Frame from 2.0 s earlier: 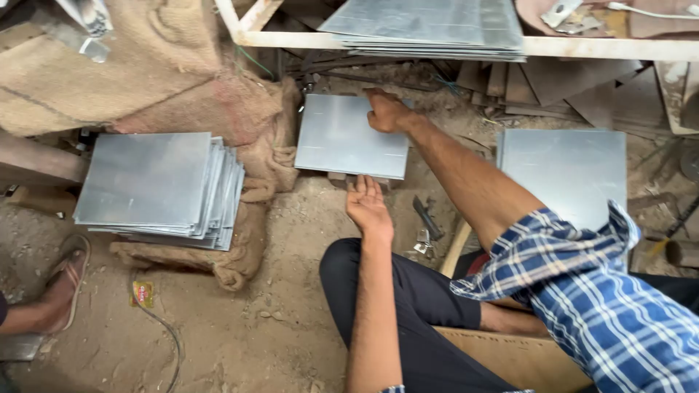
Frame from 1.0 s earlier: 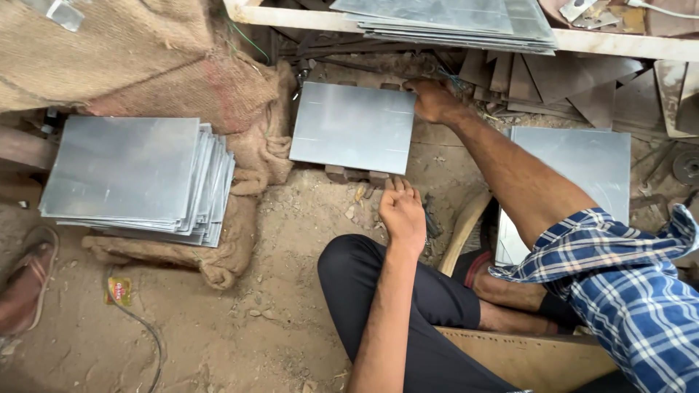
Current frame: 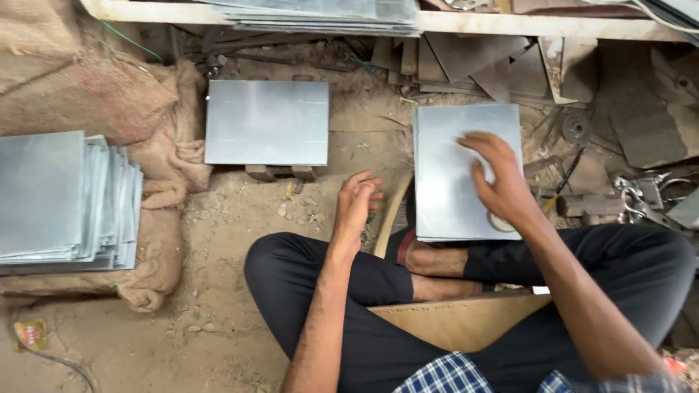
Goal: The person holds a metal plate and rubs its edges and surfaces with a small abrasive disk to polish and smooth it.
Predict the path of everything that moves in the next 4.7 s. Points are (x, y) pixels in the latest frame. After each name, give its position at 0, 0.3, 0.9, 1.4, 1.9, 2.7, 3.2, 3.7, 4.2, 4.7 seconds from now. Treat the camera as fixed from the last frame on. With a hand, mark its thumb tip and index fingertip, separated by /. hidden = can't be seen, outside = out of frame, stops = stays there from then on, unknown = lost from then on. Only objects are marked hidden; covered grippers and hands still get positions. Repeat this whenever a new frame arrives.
thin stack of shiny metal plates: (467, 171) (484, 166) (480, 165) (493, 165) (482, 163) (482, 160) stops
small round abrasive disk: (502, 217) (502, 217) (502, 217) (502, 217) (502, 217) (502, 217) (502, 217) (502, 217) (502, 217) (506, 199)
left hand: (367, 187)/(371, 173) (430, 214)/(424, 202) (438, 227)/(430, 214) (440, 223)/(435, 211) (442, 226)/(438, 217) (433, 217)/(437, 218) (432, 216)/(438, 221) (431, 216)/(438, 220) (431, 217)/(439, 221) (443, 217)/(445, 224)
right hand: (473, 164)/(461, 142) (539, 207)/(532, 198) (530, 197)/(531, 183) (525, 205)/(541, 178) (512, 206)/(525, 177) (461, 242)/(461, 214) (463, 241)/(461, 212) (463, 240)/(461, 214) (491, 205)/(492, 184) (505, 193)/(523, 174)

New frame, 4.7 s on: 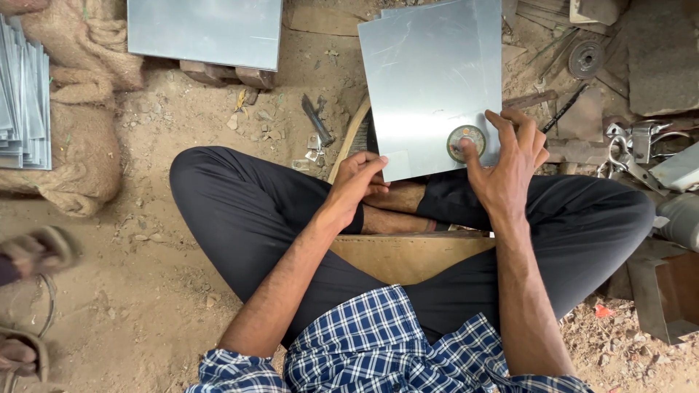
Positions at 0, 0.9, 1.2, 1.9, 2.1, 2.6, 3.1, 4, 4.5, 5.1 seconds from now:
small round abrasive disk: (466, 144) (450, 154) (418, 151) (423, 143) (428, 150) (413, 141) (416, 141) (427, 181) (448, 178) (448, 175)
small square metal piece: (395, 166) (392, 168) (395, 167) (388, 167) (388, 167) (386, 165) (387, 164) (390, 157) (403, 161) (424, 167)
left hand: (385, 159)/(387, 166) (396, 162)/(391, 168) (398, 162)/(398, 169) (399, 159)/(403, 160) (399, 158)/(402, 162) (398, 157)/(404, 159) (399, 156)/(403, 155) (401, 149)/(403, 152) (386, 152)/(391, 151) (392, 192)/(387, 139)
right hand: (459, 138)/(488, 116) (440, 151)/(461, 134) (407, 153)/(414, 147) (408, 140)/(410, 140) (416, 142)/(419, 150) (406, 143)/(416, 151) (407, 140)/(416, 153) (416, 174)/(420, 176) (442, 171)/(440, 171) (459, 171)/(454, 173)

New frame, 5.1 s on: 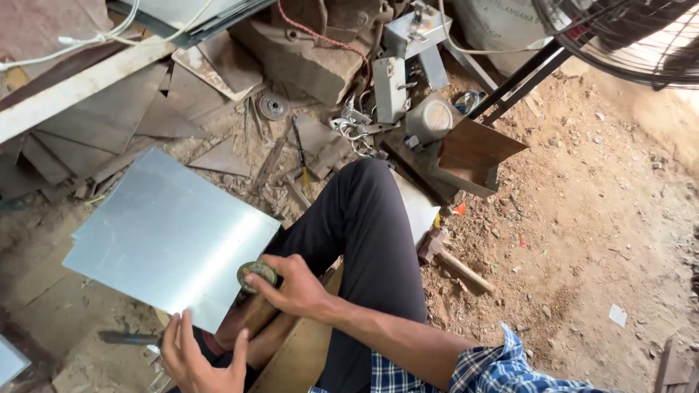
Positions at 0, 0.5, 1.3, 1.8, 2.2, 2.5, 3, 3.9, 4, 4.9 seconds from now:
thin stack of shiny metal plates: (175, 238) (171, 238) (162, 244) (162, 239) (166, 237) (166, 238) (167, 236) (178, 229) (176, 229) (175, 239)
small round abrasive disk: (257, 277) (255, 282) (248, 288) (249, 284) (252, 280) (252, 281) (252, 279) (263, 263) stops
small square metal piece: (206, 317) (202, 316) (197, 322) (199, 320) (201, 317) (203, 318) (205, 315) (213, 298) (211, 299) (197, 316)
left hand: (236, 333)/(183, 311) (196, 334)/(195, 332) (203, 345)/(202, 339) (214, 333)/(201, 330) (234, 337)/(190, 305) (231, 338)/(190, 307) (232, 339)/(189, 307) (239, 320)/(197, 298) (238, 322)/(198, 299) (190, 328)/(190, 321)
right hand: (247, 278)/(251, 278) (245, 282)/(249, 281) (237, 288)/(244, 290) (238, 286)/(244, 288) (242, 282)/(247, 283) (242, 282)/(247, 283) (244, 280)/(250, 281) (250, 264)/(254, 264) (252, 263)/(256, 264) (252, 265)/(258, 267)

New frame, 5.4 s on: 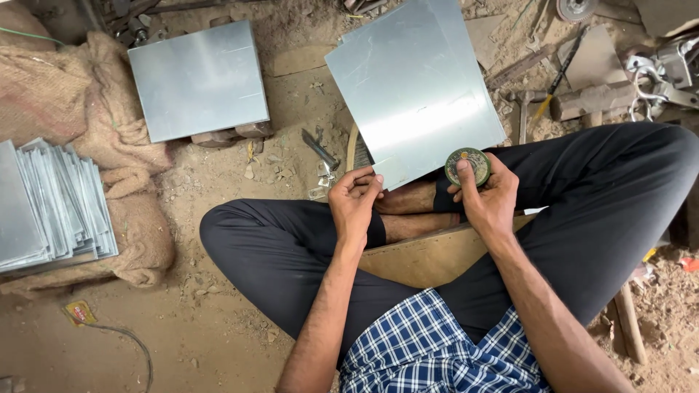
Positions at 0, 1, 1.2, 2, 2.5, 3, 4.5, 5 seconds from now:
thin stack of shiny metal plates: (415, 91) (405, 87) (414, 79) (406, 86) (400, 94) (401, 97) (413, 91) (401, 79)
small round abrasive disk: (467, 168) (446, 183) (428, 202) (415, 210) (417, 198) (418, 197) (438, 194) (432, 189)
left hand: (382, 178)/(377, 169) (369, 180)/(363, 176) (371, 172)/(361, 156) (375, 178)/(378, 160) (377, 179)/(383, 164) (376, 179)/(379, 162) (360, 177)/(362, 168) (366, 165)/(371, 167)
right hand: (459, 160)/(458, 168) (437, 182)/(441, 178) (417, 206)/(432, 201) (406, 208)/(423, 210) (409, 194)/(425, 198) (409, 193)/(425, 198) (422, 193)/(437, 194) (421, 187)/(441, 189)

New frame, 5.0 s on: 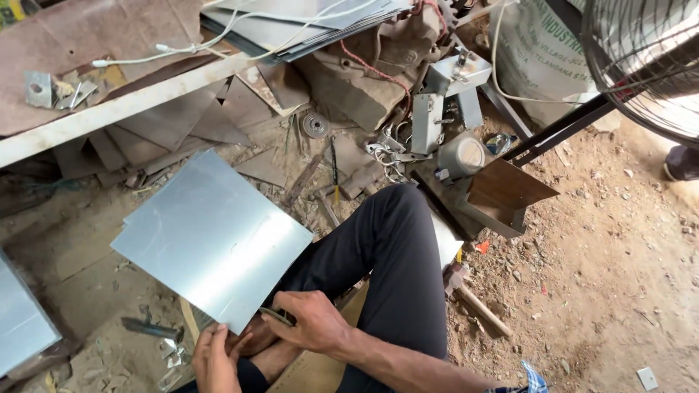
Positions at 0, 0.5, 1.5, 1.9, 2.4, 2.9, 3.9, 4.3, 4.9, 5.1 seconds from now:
small round abrasive disk: (277, 317) (273, 316) (274, 318) (271, 322) (266, 331) stops
left hand: (220, 321)/(228, 319) (231, 314)/(235, 305) (210, 339)/(210, 327) (209, 349)/(221, 338) (212, 345)/(222, 334) (205, 341)/(213, 331) (207, 334)/(217, 324) (212, 332)/(217, 317) (217, 333)/(201, 314) (214, 333)/(195, 317)
right hand: (267, 320)/(286, 312) (262, 322)/(273, 314) (264, 321)/(277, 316) (260, 325)/(272, 316) (257, 337)/(271, 328) (258, 339)/(268, 330) (259, 341)/(268, 332) (255, 339)/(270, 329) (251, 339)/(270, 330) (252, 335)/(261, 322)

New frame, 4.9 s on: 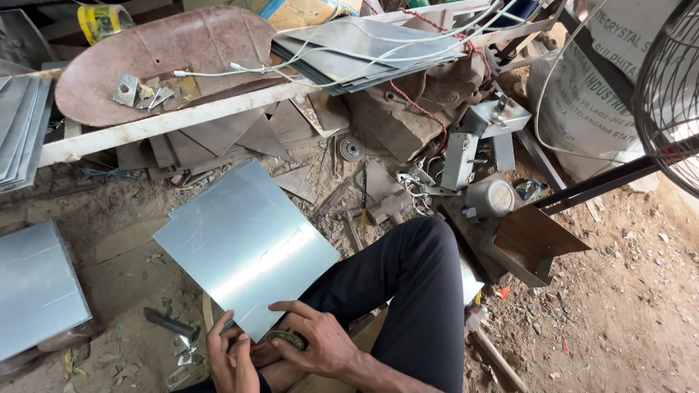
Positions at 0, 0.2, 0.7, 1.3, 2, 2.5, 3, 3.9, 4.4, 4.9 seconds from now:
small round abrasive disk: (286, 338) (290, 335) (284, 338) (285, 338) (283, 352) (284, 354) (284, 345) (286, 335) (291, 336) (295, 335)
small square metal piece: (256, 324) (256, 322) (253, 323) (251, 324) (256, 329) (257, 331) (258, 327) (268, 312) (268, 320) (268, 320)
left hand: (242, 333)/(229, 313) (239, 334)/(224, 315) (234, 333)/(241, 327) (231, 327)/(240, 326) (239, 326)/(240, 325) (241, 327)/(239, 328) (252, 329)/(244, 328) (265, 315)/(257, 321) stops
right hand: (278, 342)/(297, 337) (279, 339)/(288, 328) (276, 347)/(281, 331) (276, 346)/(282, 333) (278, 362)/(286, 348) (283, 366)/(281, 345) (282, 354)/(284, 337) (284, 339)/(291, 331) (286, 338)/(297, 331) (287, 337)/(297, 332)

